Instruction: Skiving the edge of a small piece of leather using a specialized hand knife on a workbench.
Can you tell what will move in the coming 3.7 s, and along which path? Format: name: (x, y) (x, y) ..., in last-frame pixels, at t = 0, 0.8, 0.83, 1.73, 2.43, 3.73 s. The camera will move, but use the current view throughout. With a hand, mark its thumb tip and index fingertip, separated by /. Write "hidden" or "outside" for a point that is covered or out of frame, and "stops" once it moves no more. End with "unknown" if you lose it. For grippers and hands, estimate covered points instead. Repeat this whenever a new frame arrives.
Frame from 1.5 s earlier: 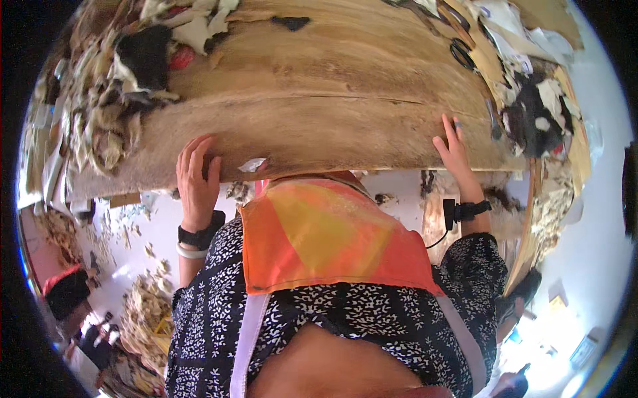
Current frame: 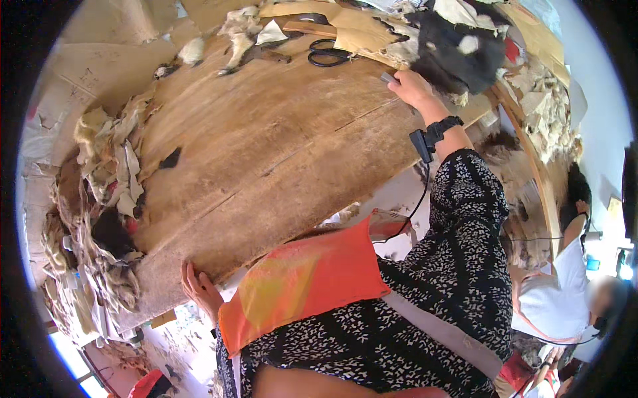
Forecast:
left hand: (200, 275)/(188, 263) (198, 277)/(184, 264) (198, 278)/(184, 265) (199, 251)/(188, 237) (208, 240)/(199, 222) (202, 228)/(192, 222)
right hand: (389, 86)/(395, 84) (368, 108)/(366, 88) (358, 116)/(355, 94) outside unknown

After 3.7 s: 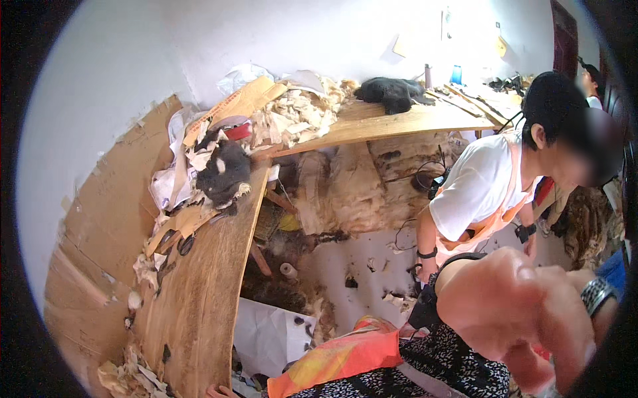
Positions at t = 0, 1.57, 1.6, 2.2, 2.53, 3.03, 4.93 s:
left hand: (222, 386)/(214, 387) outside outside outside outside unknown
right hand: (507, 366)/(490, 276) (227, 365)/(222, 349) (232, 352)/(228, 341) (301, 299)/(283, 287) (304, 307)/(286, 295) (278, 346)/(258, 341) (472, 55)/(467, 50)

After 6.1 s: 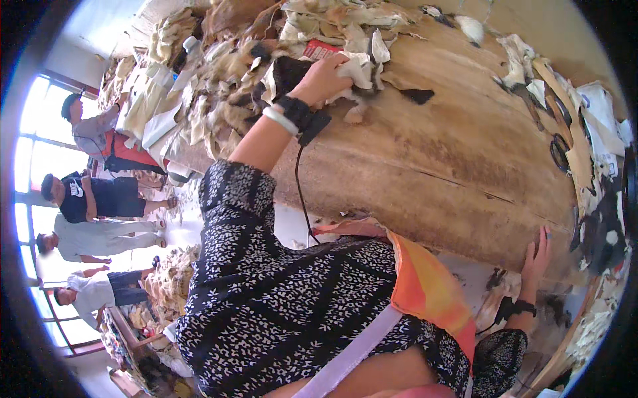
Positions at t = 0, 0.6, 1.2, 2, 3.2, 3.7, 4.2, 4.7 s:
white hide scrap: (355, 70) (418, 153) hidden hidden hidden hidden hidden hidden
black fur piece with pale edge: (287, 75) (287, 75) (287, 75) (287, 75) (289, 74) (306, 76) (292, 80) (405, 21)
left hand: (353, 84)/(352, 63) (400, 138)/(399, 122) (432, 110)/(444, 77) (404, 89)/(407, 64) (316, 89)/(311, 81) (313, 57)/(305, 52) (288, 106)/(277, 90) (308, 61)/(282, 38)

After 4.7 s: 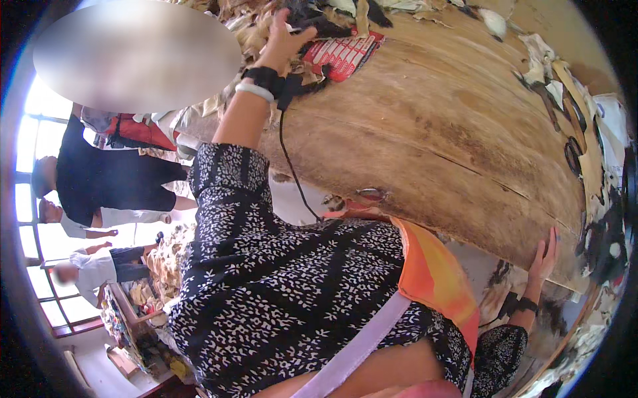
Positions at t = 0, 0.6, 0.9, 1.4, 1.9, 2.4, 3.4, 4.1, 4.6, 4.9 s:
left hand: (315, 31)/(286, 9) (296, 182)/(290, 134) (239, 278)/(208, 252) (206, 335)/(181, 323) (229, 332)/(207, 321) (257, 336)/(241, 323) (281, 234)/(282, 219) (505, 232)/(510, 220) (539, 181)/(543, 168) (533, 164)/(543, 146)
right hand: (545, 240)/(553, 227) (509, 363)/(524, 352) (409, 242)/(473, 207) (485, 336)/(506, 318) (490, 335)/(507, 320) (514, 311)/(530, 294) (508, 305)/(517, 294) (591, 281)/(594, 275) (602, 297)/(606, 298) unknown

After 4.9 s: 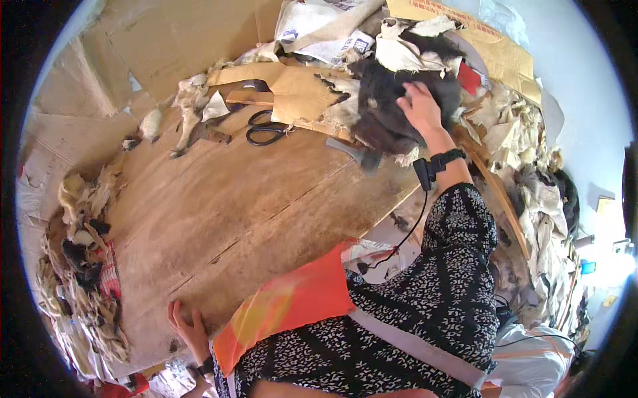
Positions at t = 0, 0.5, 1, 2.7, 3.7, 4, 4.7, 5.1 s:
triangular leather piece with dark fur and white back: hidden hidden hidden (196, 205) (196, 205) (210, 250) (169, 266) (169, 266)
left hand: (192, 314)/(176, 301) (190, 317)/(174, 306) (181, 315)/(165, 305) (182, 320)/(168, 310) stops
right hand: (399, 99)/(406, 82) (388, 97)/(383, 72) (295, 84)/(301, 76) (205, 166)/(198, 150) (214, 165)/(209, 152) (206, 240)/(200, 238) (198, 204)/(199, 200) (220, 170)/(212, 157)

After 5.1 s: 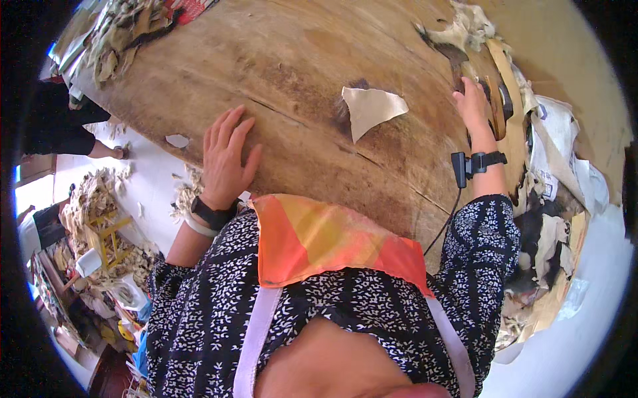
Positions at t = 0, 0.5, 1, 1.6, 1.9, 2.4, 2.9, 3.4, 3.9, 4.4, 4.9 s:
curved-blade skiving knife: (455, 60) (427, 63) (393, 54) (399, 124) (371, 160) (359, 166) (349, 163) (351, 131) (398, 132) (397, 128) (369, 122)
triangular leather piece with dark fur and white back: (371, 109) (371, 109) (317, 60) (360, 163) (350, 163) (345, 161) (330, 160) (342, 166) (338, 168) (316, 143) (284, 143)
left hand: (253, 146)/(249, 118) (304, 132)/(330, 87) (299, 86)/(306, 74) (350, 204)/(369, 182) (348, 213)/(366, 190) (343, 216)/(354, 200) (335, 211)/(345, 196) (349, 215)/(365, 192) (316, 172)/(330, 154) (301, 156)/(297, 145) (311, 185)/(322, 155)
right hand: (454, 93)/(463, 77) (442, 94)/(439, 69) (413, 80)/(404, 60) (429, 176)/(420, 155) (397, 214)/(382, 195) (374, 222)/(363, 203) (366, 218)/(352, 201) (386, 191)/(367, 174) (414, 193)/(399, 177) (416, 191)/(405, 173) (399, 188)/(379, 173)

